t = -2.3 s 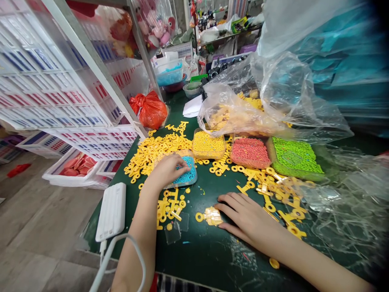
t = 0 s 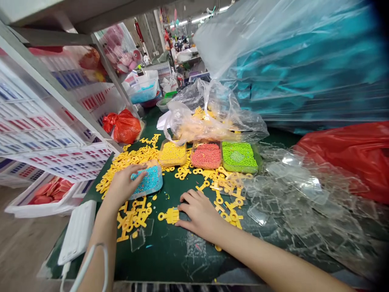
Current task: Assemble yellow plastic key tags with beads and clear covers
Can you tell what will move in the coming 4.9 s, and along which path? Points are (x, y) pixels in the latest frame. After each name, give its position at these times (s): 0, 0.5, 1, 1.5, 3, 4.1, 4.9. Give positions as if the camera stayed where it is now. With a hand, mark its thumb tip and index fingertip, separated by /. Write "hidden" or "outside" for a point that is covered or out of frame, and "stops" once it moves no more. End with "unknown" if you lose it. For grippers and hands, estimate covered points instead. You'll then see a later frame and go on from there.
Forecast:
left hand: (149, 171)/(148, 170) (182, 158)/(181, 157) (181, 154)/(178, 154) (184, 149)/(183, 150) (173, 212)/(178, 204) (184, 200)/(187, 197) (198, 203)/(200, 203)
right hand: (175, 226)/(179, 213) (175, 226)/(182, 212) (175, 226)/(181, 212) (175, 226)/(181, 210) (177, 223)/(181, 218) (188, 202)/(190, 191) (201, 179)/(196, 181)

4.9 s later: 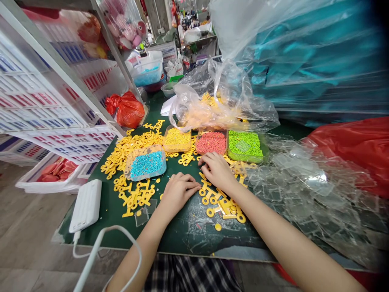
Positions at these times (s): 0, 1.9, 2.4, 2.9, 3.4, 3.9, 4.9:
left hand: (200, 188)/(202, 188) (178, 134)/(174, 136) (213, 149)/(211, 152) (216, 139)/(214, 140) (176, 196)/(176, 197) stops

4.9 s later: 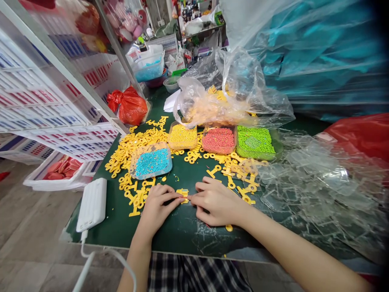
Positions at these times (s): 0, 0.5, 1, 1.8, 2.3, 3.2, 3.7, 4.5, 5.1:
left hand: (183, 197)/(183, 198) (180, 191)/(178, 197) (218, 135)/(213, 136) (265, 151)/(264, 150) (239, 145)/(235, 145) (184, 203)/(186, 200) (180, 198)/(182, 198) (185, 199)/(183, 201) (179, 195)/(180, 195)
right hand: (196, 206)/(197, 209) (194, 206)/(199, 209) (189, 207)/(195, 205) (185, 214)/(189, 209) (195, 206)/(198, 204) (195, 210)/(198, 214) (195, 210)/(198, 214) (194, 209)/(196, 212) (198, 179)/(182, 181)

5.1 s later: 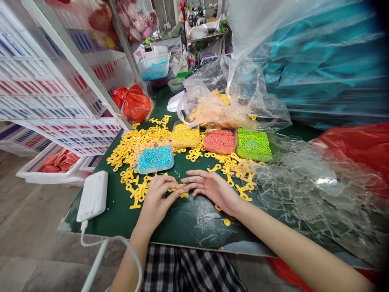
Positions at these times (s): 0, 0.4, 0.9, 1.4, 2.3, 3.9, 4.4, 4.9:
left hand: (182, 188)/(182, 189) (182, 187)/(184, 184) (180, 189)/(180, 189) (182, 190)/(182, 189) (186, 197)/(187, 196) (192, 184)/(194, 181) (179, 181)/(183, 180) (179, 182)/(183, 180)
right hand: (200, 174)/(185, 176) (201, 174)/(185, 179) (200, 176)/(185, 180) (202, 177)/(190, 177) (207, 177)/(201, 175) (207, 170)/(191, 173) (257, 118)/(254, 123) (247, 146)/(252, 140)

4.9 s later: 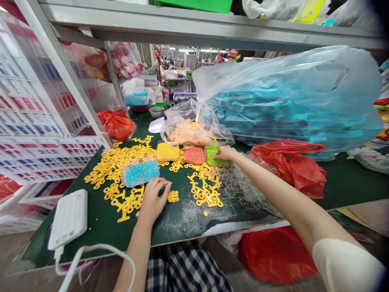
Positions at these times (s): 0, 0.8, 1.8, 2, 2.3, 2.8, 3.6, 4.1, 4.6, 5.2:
yellow slotted key tag with ring: (173, 196) (173, 196) (173, 198) (173, 198) (173, 199) (173, 199) (171, 156) hidden hidden hidden
clear square plastic cover: hidden hidden (173, 190) (174, 194) (174, 194) (174, 195) (176, 154) hidden hidden hidden
left hand: (169, 185)/(171, 185) (170, 185)/(172, 186) (174, 197)/(173, 185) (175, 200)/(174, 190) (174, 201)/(175, 190) (173, 201)/(173, 192) (178, 157)/(173, 151) (203, 132)/(200, 132) (195, 179)/(196, 180) (178, 181)/(177, 183)
right hand: (214, 158)/(217, 154) (217, 146)/(219, 149) (179, 194)/(174, 185) (178, 201)/(175, 190) (179, 200)/(176, 192) (178, 201)/(176, 192) (181, 185)/(179, 182) (181, 193)/(184, 193) (193, 172)/(193, 176) (189, 173)/(188, 171)

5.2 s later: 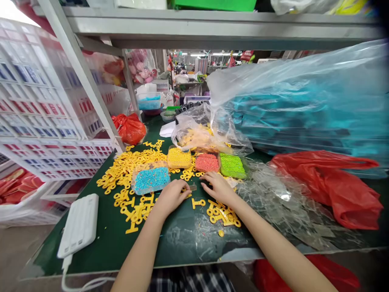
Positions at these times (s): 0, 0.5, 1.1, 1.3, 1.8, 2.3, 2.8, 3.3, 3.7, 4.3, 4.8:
clear square plastic cover: (193, 187) (198, 187) (205, 188) (205, 188) (205, 188) (205, 188) (205, 188) hidden hidden hidden hidden
yellow T-shaped ring piece: hidden hidden (185, 194) (185, 195) (187, 191) (186, 190) (187, 191) (187, 191) (190, 191) (201, 197) (189, 183)
yellow slotted tag base: hidden hidden hidden hidden hidden hidden hidden hidden hidden (216, 180) (191, 211)
left hand: (190, 192)/(189, 193) (191, 186)/(194, 181) (191, 200)/(191, 193) (189, 197)/(190, 197) (193, 193)/(191, 195) (191, 191)/(191, 194) (192, 192)/(191, 196) (192, 193)/(191, 195) (194, 193)/(194, 197) (205, 200)/(206, 201) (188, 180)/(194, 186)
right hand: (202, 183)/(201, 181) (201, 184)/(202, 187) (220, 209)/(217, 202) (223, 203)/(228, 205) (219, 188)/(220, 185) (219, 189)/(218, 182) (215, 186)/(212, 181) (204, 185)/(211, 181) (207, 182)/(212, 181) (216, 182)/(216, 177) (196, 210)/(189, 207)

